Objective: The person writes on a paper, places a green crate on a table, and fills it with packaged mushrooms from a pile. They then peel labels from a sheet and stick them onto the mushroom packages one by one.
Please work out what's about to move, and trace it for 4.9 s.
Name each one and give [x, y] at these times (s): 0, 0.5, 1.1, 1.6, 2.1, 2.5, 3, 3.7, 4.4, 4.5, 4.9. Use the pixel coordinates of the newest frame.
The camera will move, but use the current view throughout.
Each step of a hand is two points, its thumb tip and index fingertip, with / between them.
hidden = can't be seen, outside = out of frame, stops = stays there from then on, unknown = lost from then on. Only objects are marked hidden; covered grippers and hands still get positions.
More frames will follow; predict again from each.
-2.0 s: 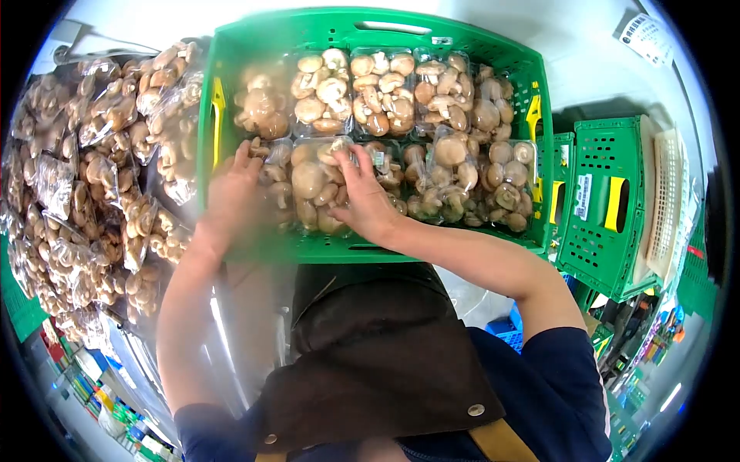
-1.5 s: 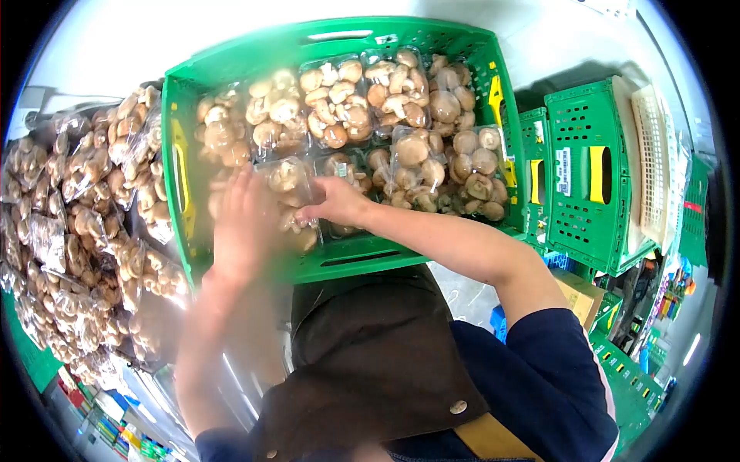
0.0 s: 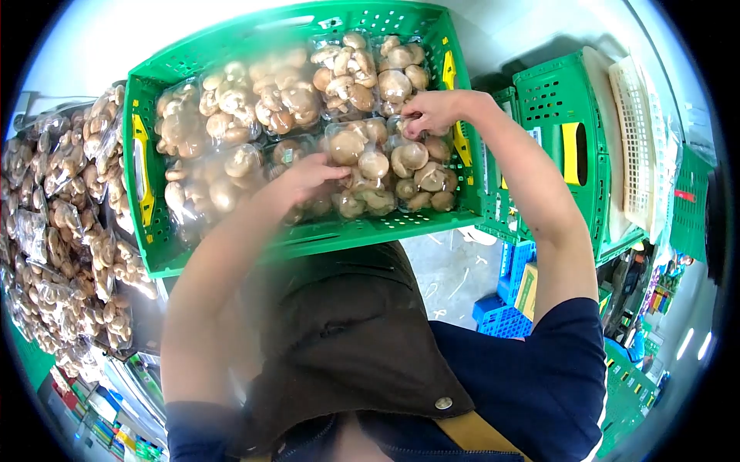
clear pack of mushrooms: [114, 194] [114, 194] [120, 178] [149, 159] [295, 185] [304, 182] [293, 172] stops
white sheet of green labels: hidden hidden hidden hidden hidden hidden hidden hidden [653, 142] [603, 165] [429, 190]
left hand: [352, 169]/[358, 160] [333, 172]/[311, 160] [139, 193]/[108, 197] [159, 218]/[116, 169] [260, 213]/[251, 148] [276, 207]/[269, 143] [370, 193]/[393, 163] [355, 189]/[384, 176] [500, 155]/[507, 134] [523, 114]/[534, 117] [400, 182]/[395, 160]
right hand: [411, 136]/[414, 129] [372, 172]/[377, 161] [206, 191]/[209, 182] [165, 111]/[186, 104] [278, 170]/[281, 150] [294, 152]/[294, 123] [400, 124]/[419, 105] [400, 149]/[418, 128] [656, 190]/[667, 176] [598, 219]/[605, 205] [523, 189]/[543, 127]

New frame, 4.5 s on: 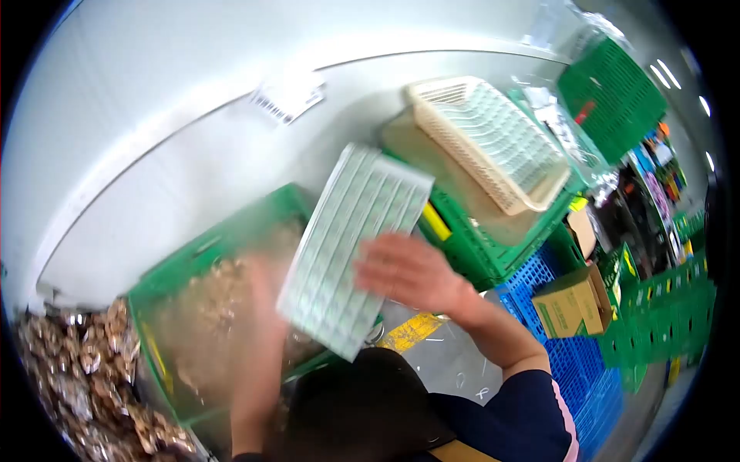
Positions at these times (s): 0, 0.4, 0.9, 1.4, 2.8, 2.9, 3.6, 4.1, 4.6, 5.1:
white sheet of green labels: [350, 248] [289, 325] [268, 370] [267, 373] [265, 383] [263, 380] [248, 368] [256, 374] [262, 375] [262, 370]
left hand: [286, 264]/[313, 251] [269, 329]/[263, 318] [241, 374]/[234, 367] [249, 366]/[244, 355] [239, 387]/[239, 379] [235, 385]/[235, 378] [245, 385]/[221, 370] [239, 384]/[233, 381] [236, 384]/[236, 386] [238, 372]/[242, 379]
right hand: [391, 277]/[367, 272] [332, 297]/[327, 250] [280, 346]/[265, 319] [260, 367]/[254, 360] [275, 298]/[265, 291] [279, 300]/[268, 295] [267, 358]/[248, 343] [268, 355]/[261, 350] [267, 354]/[281, 349] [246, 363]/[248, 351]

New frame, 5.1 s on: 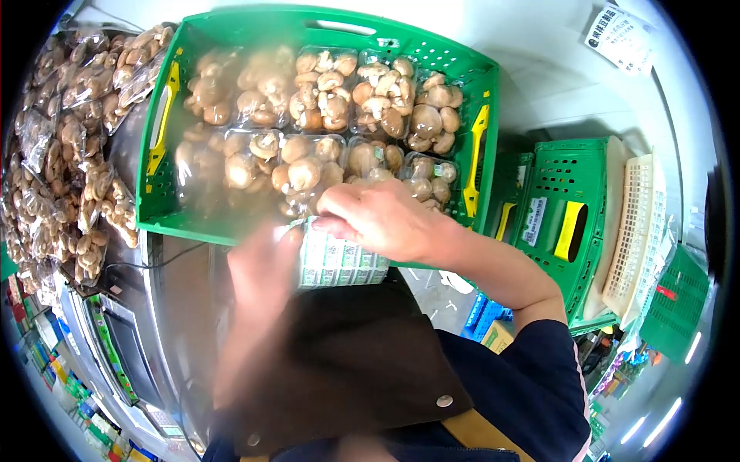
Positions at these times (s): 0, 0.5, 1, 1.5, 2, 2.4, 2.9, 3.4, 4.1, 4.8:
white sheet of green labels: [339, 254] [323, 252] [318, 255] [297, 248] [261, 246] [230, 242] [211, 226] [221, 288] [233, 296] [190, 282]
strip of green labels: [330, 224] [439, 86] hidden hidden hidden [261, 58] [213, 98] [195, 178] [202, 129] hidden
left hand: [294, 230]/[290, 241] [280, 219]/[281, 232] [277, 223]/[275, 236] [258, 221]/[258, 233] [225, 228]/[225, 238] [202, 227]/[201, 238] [180, 229]/[193, 217] [201, 191]/[213, 180] [214, 212]/[220, 212] [186, 199]/[200, 190]
right hand: [321, 230]/[336, 213] [432, 70]/[436, 72] [448, 79]/[457, 75] [370, 55]/[366, 44] [291, 49]/[281, 40] [260, 49]/[250, 47] [216, 81]/[208, 74] [200, 172]/[195, 146] [213, 121]/[200, 101] [263, 49]/[245, 50]

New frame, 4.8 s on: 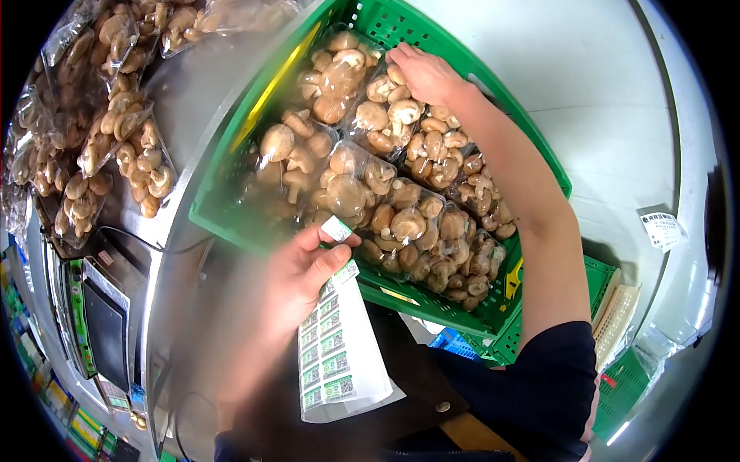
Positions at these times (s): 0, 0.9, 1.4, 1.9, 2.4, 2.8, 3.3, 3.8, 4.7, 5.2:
white sheet of green labels: [339, 352] [323, 344] [285, 331] [348, 297] [419, 350] [384, 335] [401, 320] [425, 324] [380, 333] [324, 308]
left hand: [348, 248]/[353, 234] [313, 238]/[305, 205] [265, 224]/[267, 194] [245, 250]/[224, 213] [386, 325]/[378, 306] [363, 320]/[352, 306] [372, 308]/[359, 295] [386, 323]/[383, 319] [350, 319]/[347, 306] [292, 286]/[285, 275]
right hand: [415, 72]/[395, 58] [377, 76]/[378, 63] [370, 45]/[370, 21] [377, 312]/[372, 249] [425, 336]/[433, 310] [460, 260]/[462, 251] [452, 234]/[456, 211] [448, 318]/[461, 307] [417, 313]/[413, 298] [365, 166]/[367, 159]

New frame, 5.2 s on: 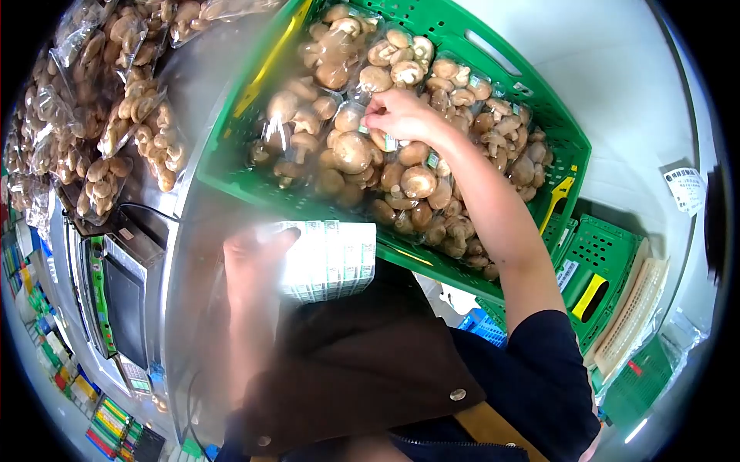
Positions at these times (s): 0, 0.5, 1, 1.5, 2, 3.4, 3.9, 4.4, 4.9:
white sheet of green labels: [325, 260] [316, 253] [478, 267] hidden hidden hidden hidden hidden hidden
clear pack of mushrooms: hidden hidden hidden outside outside outside [420, 4] [514, 80] [558, 164]
clear pack of mushrooms: hidden hidden hidden [231, 6] [231, 6] outside [315, 10] [401, 38] [401, 38]
clear pack of mushrooms: [158, 148] [158, 148] [158, 148] [158, 148] [158, 148] [160, 114] [164, 96] [278, 123] [469, 166]
clear pack of mushrooms: hidden hidden hidden hidden [104, 133] [111, 101] [80, 77] [172, 33] [431, 50]
left hand: [291, 236]/[286, 226] [284, 232]/[281, 214] [406, 193]/[397, 159] [418, 173]/[411, 138] [134, 176]/[132, 165] [127, 135]/[142, 122] [94, 128]/[115, 95] [167, 120]/[201, 90] [384, 120]/[404, 102]
right hand: [367, 123]/[371, 117] [313, 100]/[312, 75] [532, 297]/[536, 279] [636, 361]/[638, 360] [564, 280]/[592, 242] outside outside [570, 60]/[544, 53] [583, 165]/[596, 152]

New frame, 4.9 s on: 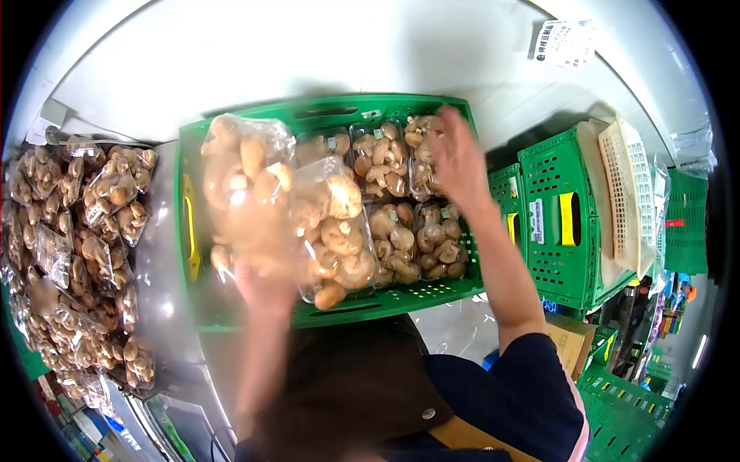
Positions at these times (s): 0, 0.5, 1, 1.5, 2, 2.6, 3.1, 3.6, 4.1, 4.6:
clear pack of mushrooms: [245, 171] [245, 171] [245, 171] [244, 160] [208, 175] [243, 180] stops
clear pack of mushrooms: [332, 231] [399, 152] [397, 155] stops
clear pack of mushrooms: [246, 185] [313, 149] [331, 159] stops
clear pack of mushrooms: [119, 185] [119, 185] [119, 185] [119, 185] [119, 185] [120, 185] [126, 188] [317, 181] [236, 145] [229, 148]
clear pack of mushrooms: hidden hidden hidden hidden [91, 262] [103, 247] [103, 253] [96, 257] [206, 265] [223, 272]
left hand: [246, 253]/[259, 226] [312, 188]/[317, 183] [337, 184]/[346, 191] [238, 185]/[228, 176] [230, 211]/[220, 189] [104, 268]/[125, 257] [101, 268]/[112, 255] [96, 272]/[97, 258] [193, 305]/[201, 291] [211, 321]/[219, 317]
right hand: [427, 146]/[440, 119] [417, 156]/[426, 145] [411, 169]/[423, 138] [247, 184]/[275, 159] [236, 178]/[237, 184] [115, 182]/[132, 182] [118, 204]/[121, 197] [314, 221]/[319, 203] [226, 166]/[234, 163] [227, 161]/[225, 165]

